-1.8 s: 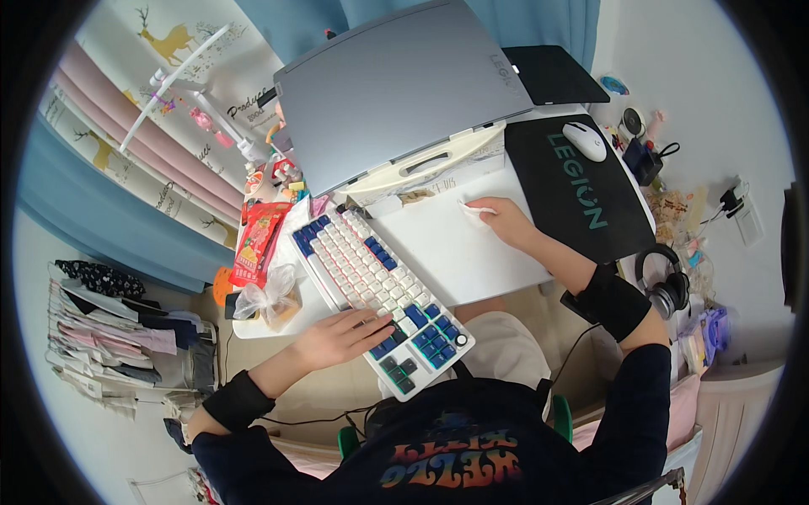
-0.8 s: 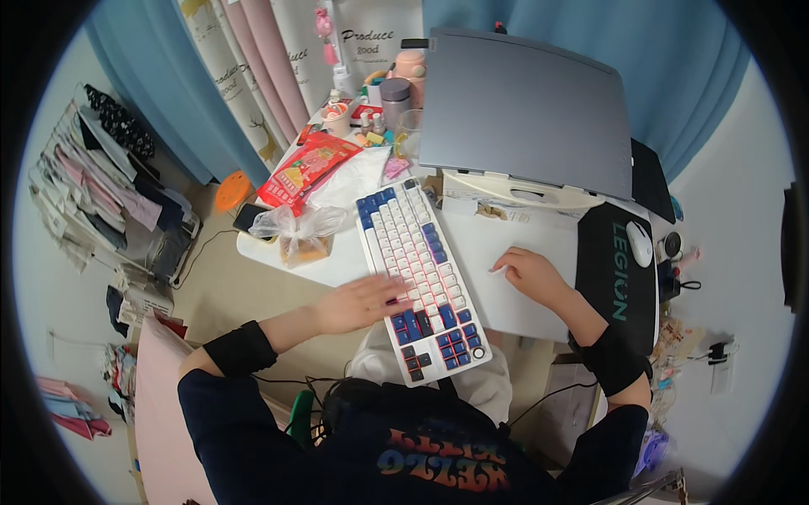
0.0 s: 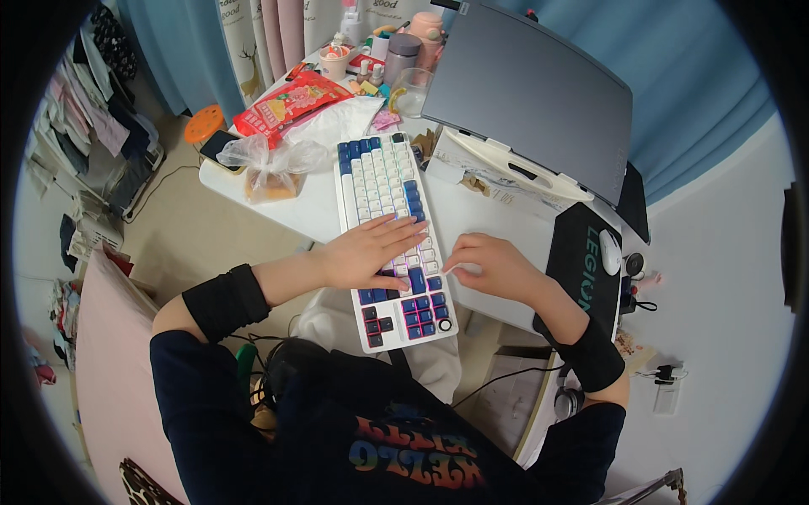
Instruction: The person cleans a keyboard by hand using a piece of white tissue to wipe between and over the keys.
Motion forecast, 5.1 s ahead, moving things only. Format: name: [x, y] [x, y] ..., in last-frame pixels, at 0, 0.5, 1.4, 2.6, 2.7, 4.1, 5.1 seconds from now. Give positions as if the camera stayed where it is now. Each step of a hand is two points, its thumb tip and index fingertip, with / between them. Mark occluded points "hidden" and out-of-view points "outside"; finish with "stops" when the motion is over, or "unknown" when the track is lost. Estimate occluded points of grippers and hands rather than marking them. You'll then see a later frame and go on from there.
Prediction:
white tissue: [460, 269] [437, 265] hidden [440, 265] [442, 265] [458, 260] [456, 257]
right hand: [458, 274]/[450, 269] [437, 274]/[437, 267] [445, 266]/[447, 260] [442, 272]/[441, 263] [444, 271]/[444, 263] [454, 267]/[457, 259] [470, 266]/[456, 259]

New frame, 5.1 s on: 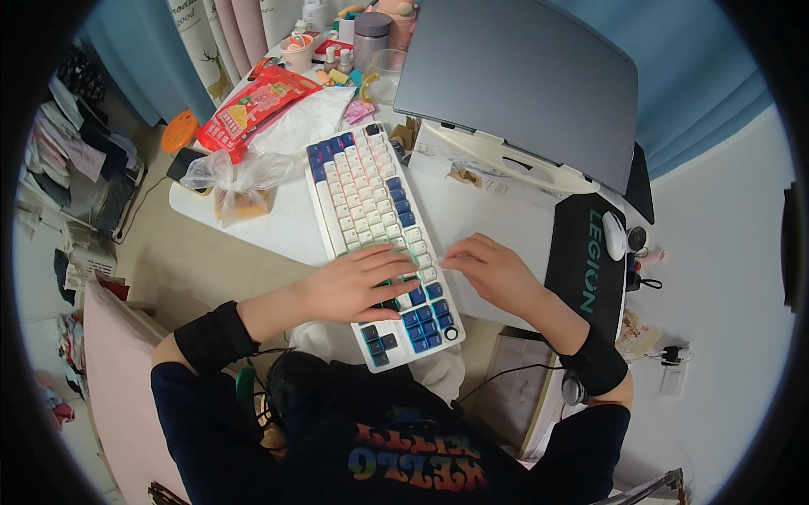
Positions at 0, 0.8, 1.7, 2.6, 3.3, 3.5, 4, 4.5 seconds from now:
white and blue keyboard: [383, 242] [381, 242] [378, 244] [380, 244] [381, 252] [381, 253] [383, 255] [403, 255]
white tissue: [449, 263] [458, 278] hidden hidden [448, 273] [445, 270] [470, 308] [477, 327]
left hand: [394, 319]/[416, 286] [394, 316]/[412, 294] [391, 312]/[406, 290] [384, 305]/[402, 267] [375, 372]/[411, 325] [378, 359]/[408, 311] [354, 347]/[393, 320] [372, 340]/[414, 311]
right hand: [465, 271]/[448, 265] [448, 285]/[452, 276] [426, 288]/[452, 276] [417, 287]/[439, 275] [422, 265]/[434, 270] [422, 262]/[436, 270] [449, 287]/[447, 297] [459, 316]/[454, 293]

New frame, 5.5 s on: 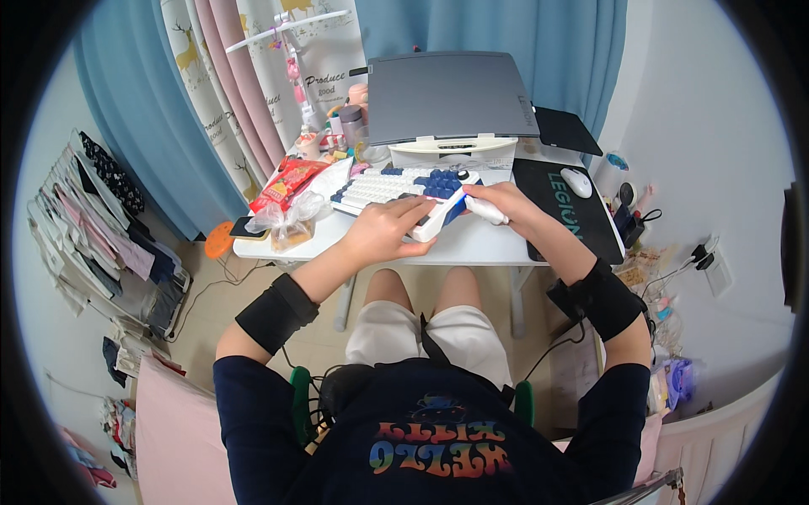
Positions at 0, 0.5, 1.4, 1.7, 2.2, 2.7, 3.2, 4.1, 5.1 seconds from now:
white and blue keyboard: [404, 198] [405, 207] [415, 229] [408, 230] stops
white tissue: [485, 210] [497, 230] [513, 244] [496, 213] [450, 221] [450, 207] [450, 214] [450, 226] [482, 207]
left hand: [427, 238]/[431, 202] [449, 260]/[446, 215] [459, 305]/[466, 271] [452, 309]/[456, 279] [423, 255]/[423, 222] [423, 255]/[430, 226] [419, 249]/[429, 227] stops
right hand: [464, 185]/[464, 207] [477, 213]/[481, 228] [508, 257]/[513, 248] [492, 223]/[490, 214] [460, 233]/[444, 228] [446, 212]/[446, 212] [438, 224]/[441, 223] [453, 232]/[454, 224] [474, 221]/[475, 216]

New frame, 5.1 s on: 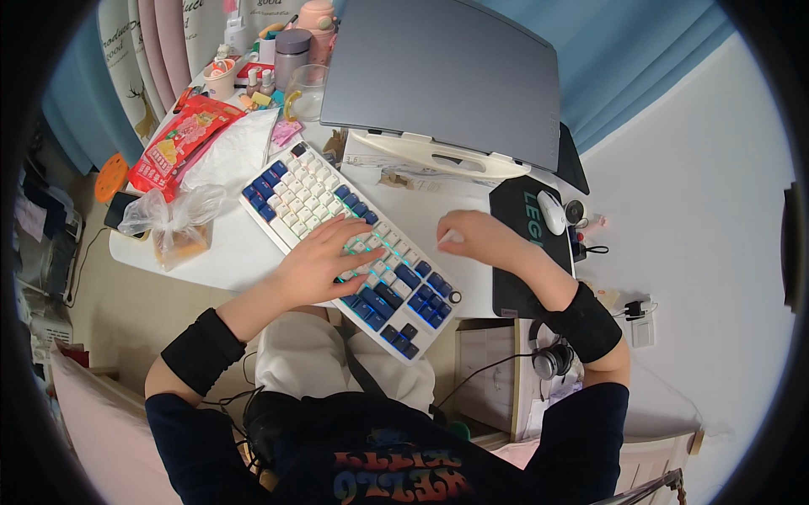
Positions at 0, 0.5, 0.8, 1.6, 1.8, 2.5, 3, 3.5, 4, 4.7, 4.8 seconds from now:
white tissue: [451, 236] [450, 239] [445, 265] hidden hidden hidden hidden [456, 264] [441, 257] [431, 251] [429, 250]
right hand: [438, 253]/[439, 244] [438, 252]/[435, 248] [449, 277]/[436, 275] [440, 291]/[429, 284] [433, 285]/[423, 282] [418, 300]/[409, 294] [420, 282]/[418, 277] [447, 251]/[436, 248] [444, 255]/[433, 247] [433, 253]/[413, 250] [439, 261]/[419, 260]

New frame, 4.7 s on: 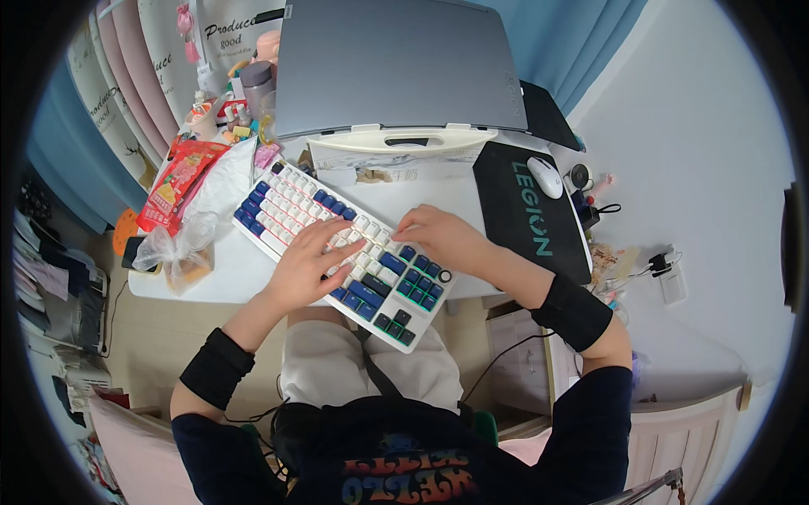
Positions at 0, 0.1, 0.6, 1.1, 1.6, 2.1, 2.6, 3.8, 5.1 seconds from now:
left hand: [346, 267]/[363, 245] [345, 268]/[363, 245] [347, 268]/[361, 247] [382, 278]/[395, 250] [390, 283]/[398, 257] [391, 271]/[398, 254] [386, 268]/[400, 255] [386, 259]/[408, 250] [389, 254]/[401, 240]
right hand: [421, 239]/[400, 239] [429, 246]/[408, 247] [431, 249]/[408, 241] [452, 249]/[423, 249] [443, 250]/[425, 251] [442, 257]/[425, 256] [436, 254]/[422, 256] unknown

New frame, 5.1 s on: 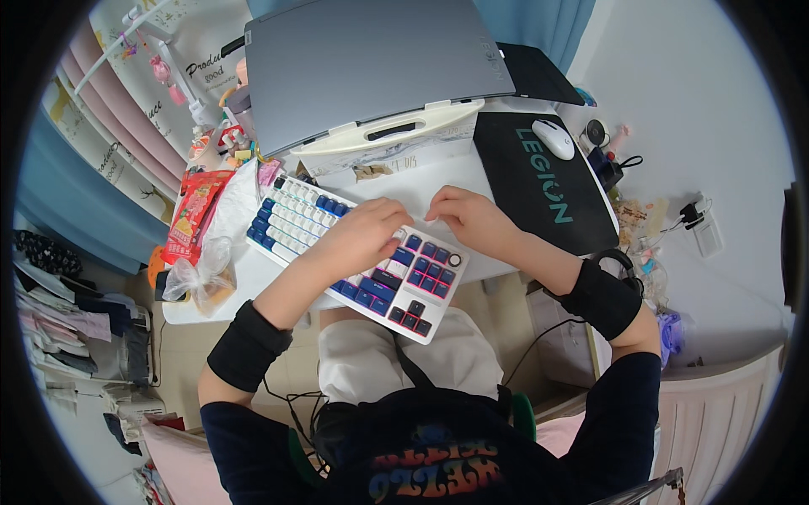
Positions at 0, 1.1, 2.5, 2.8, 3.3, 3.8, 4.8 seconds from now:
white tissue: [432, 218] [435, 238] [453, 230] [447, 244] [437, 225] [447, 228] [468, 239]
left hand: [397, 246]/[407, 230] [396, 242]/[402, 231] [413, 289]/[412, 243] [411, 287]/[415, 244] [405, 283]/[414, 242] [404, 283]/[413, 243] [396, 283]/[409, 245]
right hand: [442, 221]/[432, 223] [441, 236]/[431, 243] [465, 248]/[448, 243] [466, 253]/[445, 259] [456, 232]/[436, 243] [457, 243]/[434, 242] [480, 250]/[462, 252]

